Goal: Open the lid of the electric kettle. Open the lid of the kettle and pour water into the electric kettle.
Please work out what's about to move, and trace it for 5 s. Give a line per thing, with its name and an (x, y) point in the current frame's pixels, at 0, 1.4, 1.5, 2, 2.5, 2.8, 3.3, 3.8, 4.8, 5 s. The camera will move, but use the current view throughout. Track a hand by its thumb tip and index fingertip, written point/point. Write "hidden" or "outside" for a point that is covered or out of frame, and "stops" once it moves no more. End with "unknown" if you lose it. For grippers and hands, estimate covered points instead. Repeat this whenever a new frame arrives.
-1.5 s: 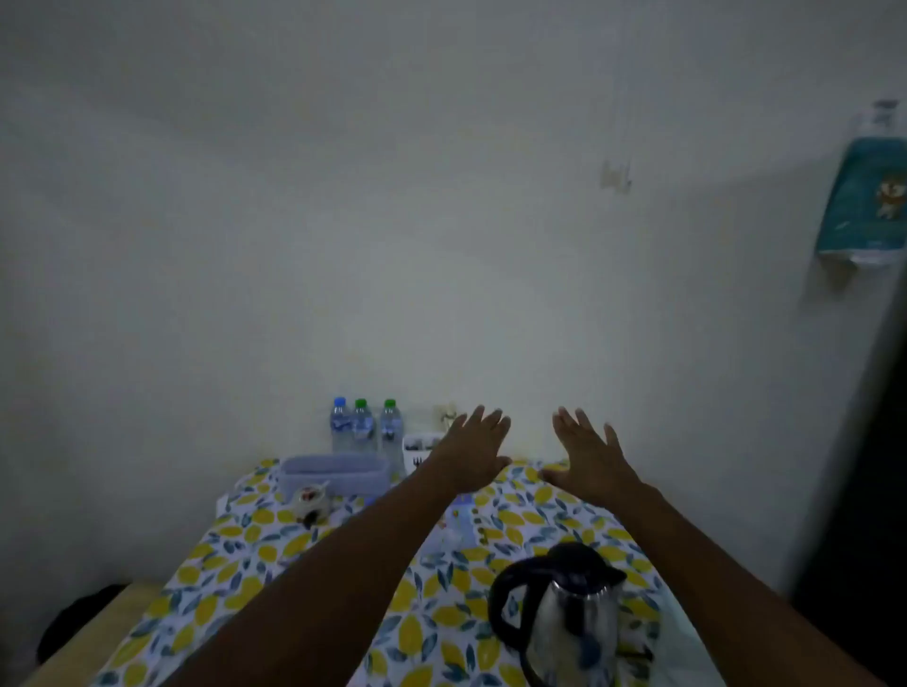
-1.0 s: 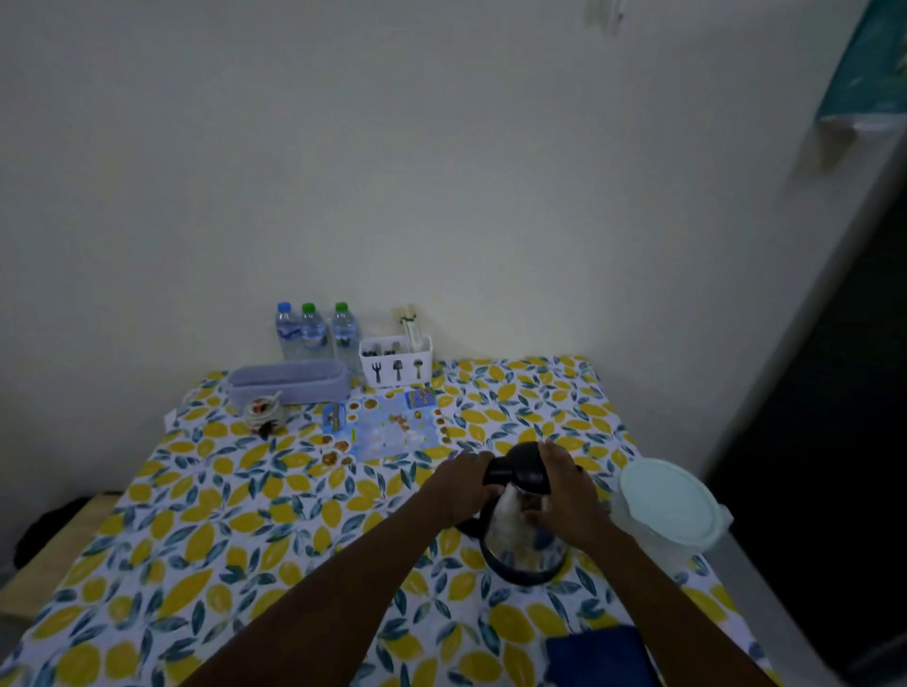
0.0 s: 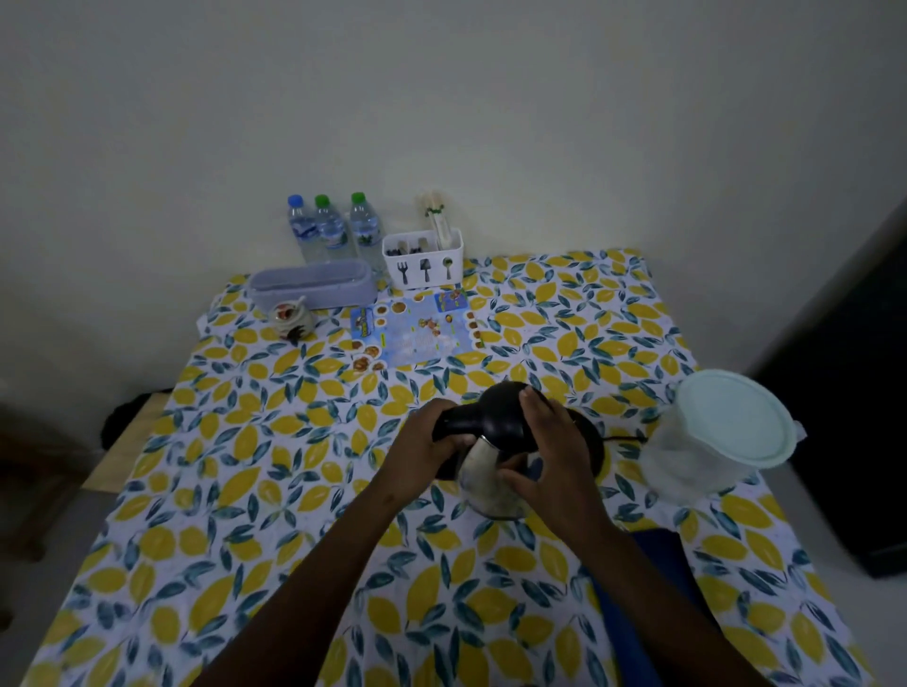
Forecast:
steel electric kettle with black lid and handle: (500, 450) (448, 486) (447, 487) (444, 477) stops
clear plastic pitcher with mint lid: (716, 438) (716, 438) (716, 438) (716, 438) (716, 438) (716, 438) (720, 451) (675, 480) (552, 406) (546, 403)
left hand: (469, 433)/(460, 422) (379, 444)/(382, 426) (363, 454)/(369, 443) (455, 482)/(452, 443) (699, 494)/(699, 447) (752, 483)/(752, 430) (730, 500)/(740, 453) (710, 546)/(706, 454) (571, 440)/(515, 362) (565, 432)/(501, 360)
right hand: (492, 471)/(522, 393) (452, 533)/(493, 444) (450, 536)/(493, 448) (507, 542)/(536, 473) (748, 543)/(790, 507) (823, 467)/(834, 452) (792, 454)/(800, 496) (733, 458)/(767, 501) (543, 333)/(593, 354) (528, 331)/(579, 349)

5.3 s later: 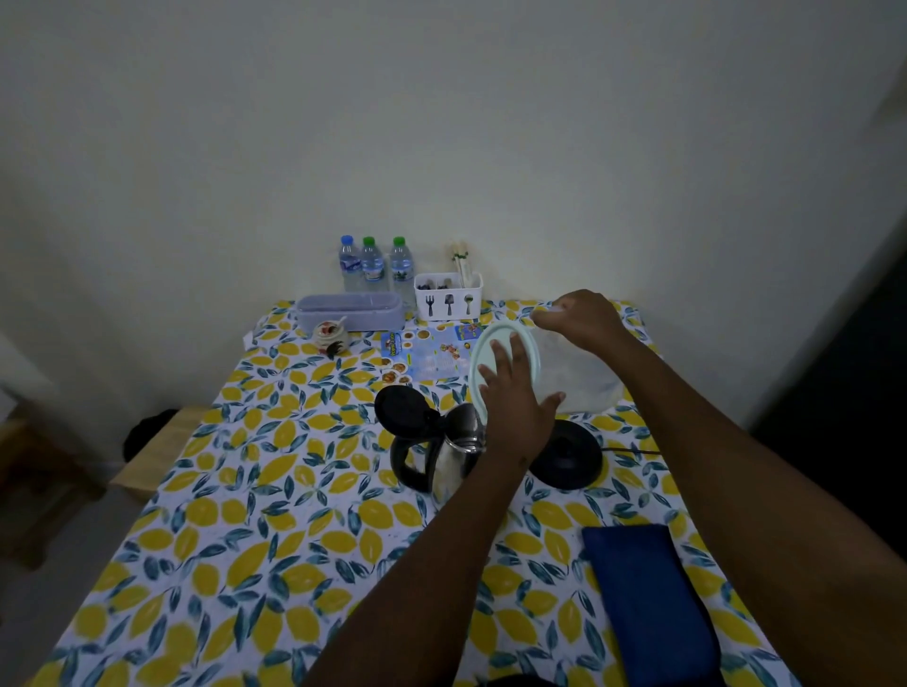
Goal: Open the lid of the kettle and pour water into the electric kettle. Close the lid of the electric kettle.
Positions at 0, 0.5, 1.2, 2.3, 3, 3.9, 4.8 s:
clear plastic pitcher with mint lid: (550, 373) (551, 370) (567, 406) (703, 446) stops
left hand: (563, 390)/(513, 337) (563, 391)/(512, 335) (581, 426)/(567, 357) (727, 479)/(735, 425) (603, 459)/(596, 422) (460, 427)/(454, 376) (522, 515)/(538, 501)
right hand: (530, 319)/(573, 325) (532, 316)/(571, 327) (588, 350)/(608, 375) (753, 435)/(745, 438) (626, 482)/(650, 438) (481, 478)/(512, 419) (556, 540)/(571, 495)

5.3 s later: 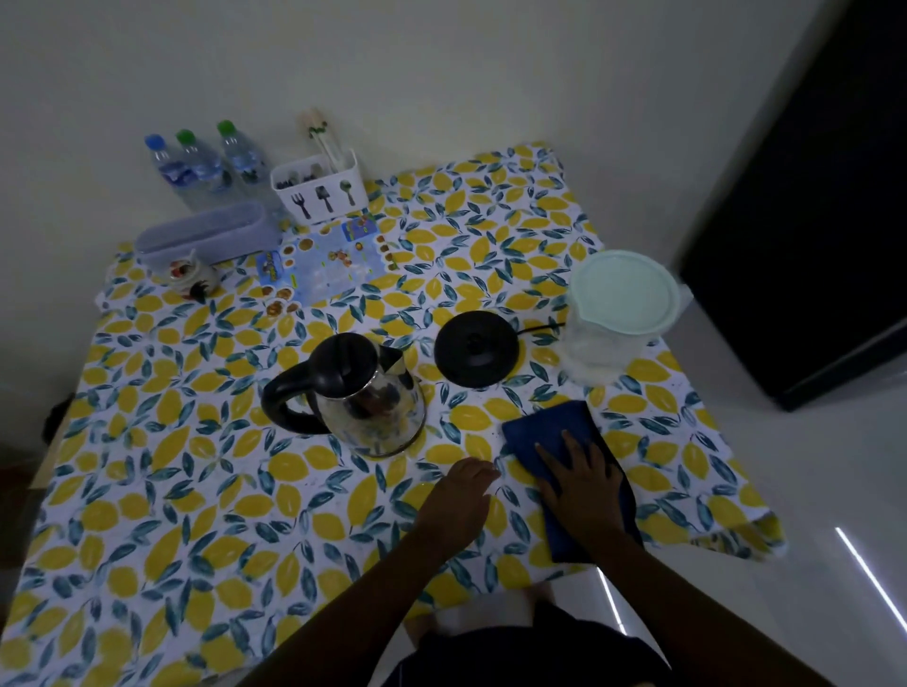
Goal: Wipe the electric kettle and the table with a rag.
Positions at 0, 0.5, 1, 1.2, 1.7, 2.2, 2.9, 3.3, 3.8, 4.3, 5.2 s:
steel electric kettle with black lid and handle: (363, 397) (363, 397) (355, 404) (355, 409) (355, 404) (363, 397) (360, 390) (361, 390) (359, 394) (366, 396) (325, 332)
dark blue rag: (570, 477) (512, 449) (333, 371) (331, 385) (333, 381) (415, 352) (376, 418) (385, 433) (404, 409) (416, 444) (426, 429)
left hand: (488, 489)/(494, 462) (429, 433)/(435, 409) (305, 397)/(279, 372) (299, 386)/(284, 373) (304, 387)/(302, 367) (345, 383)/(315, 343) (342, 385)/(311, 342) (343, 384)/(312, 344) (336, 384)/(313, 346) (312, 403)/(294, 369) (269, 331)/(262, 329)
right hand: (541, 485)/(545, 448) (516, 415)/(509, 386) (327, 348)/(322, 315) (306, 355)/(320, 327) (324, 346)/(335, 333) (407, 317)/(412, 319) (370, 412)/(404, 376) (387, 432)/(407, 387) (414, 394)/(404, 371) (418, 421)/(417, 398) (393, 433)/(404, 396)

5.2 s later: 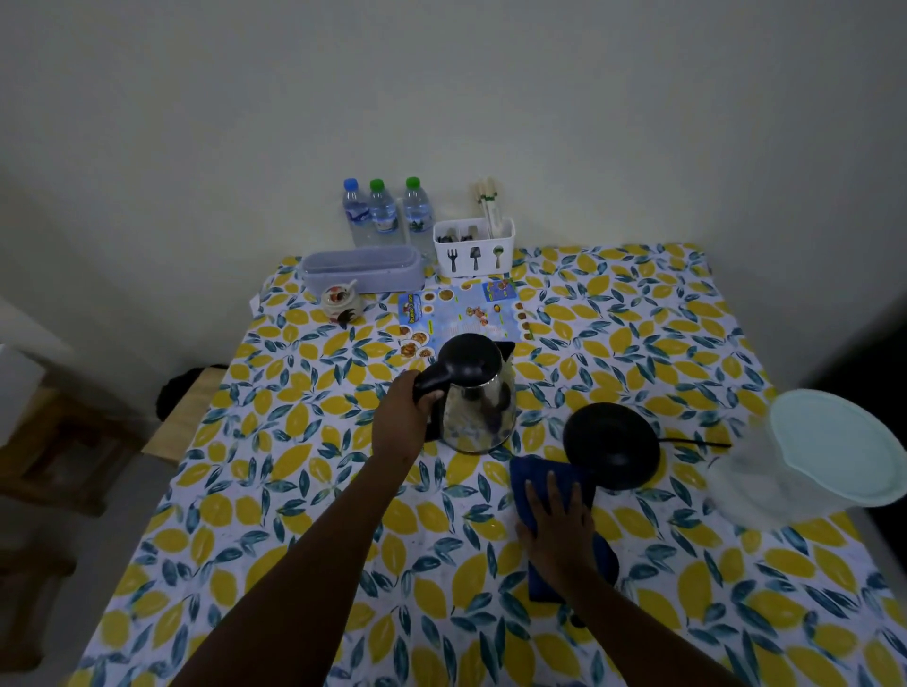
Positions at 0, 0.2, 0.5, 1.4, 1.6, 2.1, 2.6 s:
dark blue rag: (558, 525) (556, 524) (530, 512) (542, 524) (503, 557) (560, 522) (621, 636)
left hand: (436, 385)/(426, 380) (429, 395)/(418, 378) (434, 534)/(415, 494) (440, 631)/(398, 549) (439, 632)/(398, 549) (439, 632)/(399, 549) (446, 623)/(413, 550)
right hand: (518, 517)/(533, 478) (515, 516)/(527, 476) (488, 509)/(491, 477) (501, 514)/(494, 484) (471, 574)/(456, 542) (529, 510)/(524, 475) (619, 680)/(597, 612)

